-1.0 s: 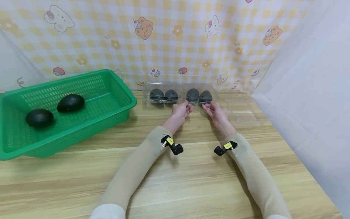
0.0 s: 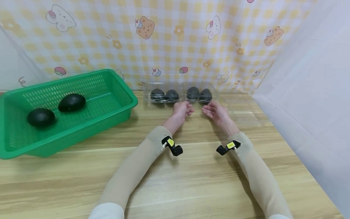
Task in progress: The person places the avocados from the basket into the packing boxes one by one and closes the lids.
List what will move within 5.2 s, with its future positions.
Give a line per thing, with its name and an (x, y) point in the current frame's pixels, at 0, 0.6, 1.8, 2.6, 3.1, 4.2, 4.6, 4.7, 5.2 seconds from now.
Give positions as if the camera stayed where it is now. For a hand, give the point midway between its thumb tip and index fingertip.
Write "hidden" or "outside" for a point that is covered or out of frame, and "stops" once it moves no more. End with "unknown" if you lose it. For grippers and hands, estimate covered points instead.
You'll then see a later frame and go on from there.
clear plastic clamshell box: (242, 109) (242, 109) (242, 109) (242, 109) (243, 113) (239, 119) (238, 124) (237, 125) (235, 129)
left hand: (187, 102) (192, 107) (207, 109) (214, 113) (218, 118) (220, 123) (218, 128) (218, 129) (214, 134)
right hand: (208, 103) (209, 102) (252, 94) (268, 110) (265, 116) (257, 128) (255, 127) (255, 127) (253, 131)

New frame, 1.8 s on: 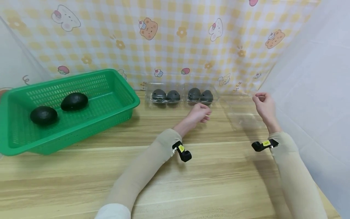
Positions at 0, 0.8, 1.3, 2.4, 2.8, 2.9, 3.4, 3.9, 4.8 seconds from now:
clear plastic clamshell box: (243, 112) (243, 112) (244, 115) (240, 120) (239, 125) (238, 126) (236, 130) (230, 133) (221, 137)
left hand: (208, 110) (215, 114) (220, 119) (221, 124) (219, 128) (219, 130) (215, 135) (210, 129) (198, 137)
right hand: (253, 96) (268, 112) (266, 118) (258, 129) (256, 129) (256, 129) (254, 132) (249, 136) (239, 138)

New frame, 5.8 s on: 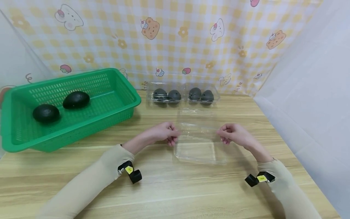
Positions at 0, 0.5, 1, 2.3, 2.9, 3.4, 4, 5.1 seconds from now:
clear plastic clamshell box: (199, 136) (189, 135) (180, 134) (169, 134) stops
left hand: (176, 135) (168, 136) (158, 137) (145, 138) (141, 132) (136, 122) (118, 105) (80, 88)
right hand: (217, 135) (208, 133) (199, 131) (187, 129) stops

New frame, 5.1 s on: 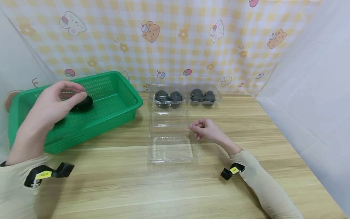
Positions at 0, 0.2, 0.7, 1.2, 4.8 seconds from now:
left hand: (83, 91) (79, 89) (62, 84) (57, 89) unknown

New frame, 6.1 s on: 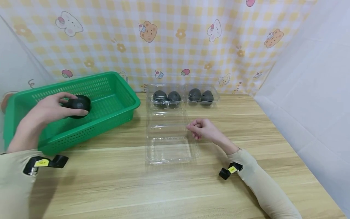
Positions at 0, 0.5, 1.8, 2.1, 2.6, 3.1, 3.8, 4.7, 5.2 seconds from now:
dark avocado: (75, 108) (83, 106) (101, 102) (105, 102) (116, 104) (129, 107) (151, 118) (167, 132) (175, 141)
left hand: (76, 105) (83, 101) (103, 100) (108, 101) (120, 103) (133, 106) (154, 119) (170, 134) (177, 143)

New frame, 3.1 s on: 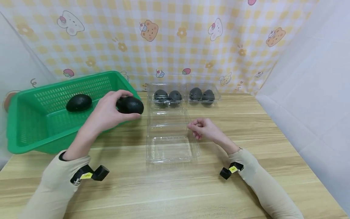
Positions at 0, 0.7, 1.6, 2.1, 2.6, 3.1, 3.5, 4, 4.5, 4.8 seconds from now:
dark avocado: (130, 106) (152, 117) (168, 131) (175, 140) (178, 144) (182, 146) (185, 145) stops
left hand: (134, 105) (155, 118) (171, 133) (178, 142) (181, 146) (184, 148) (184, 147) (180, 147) (177, 145) (177, 141)

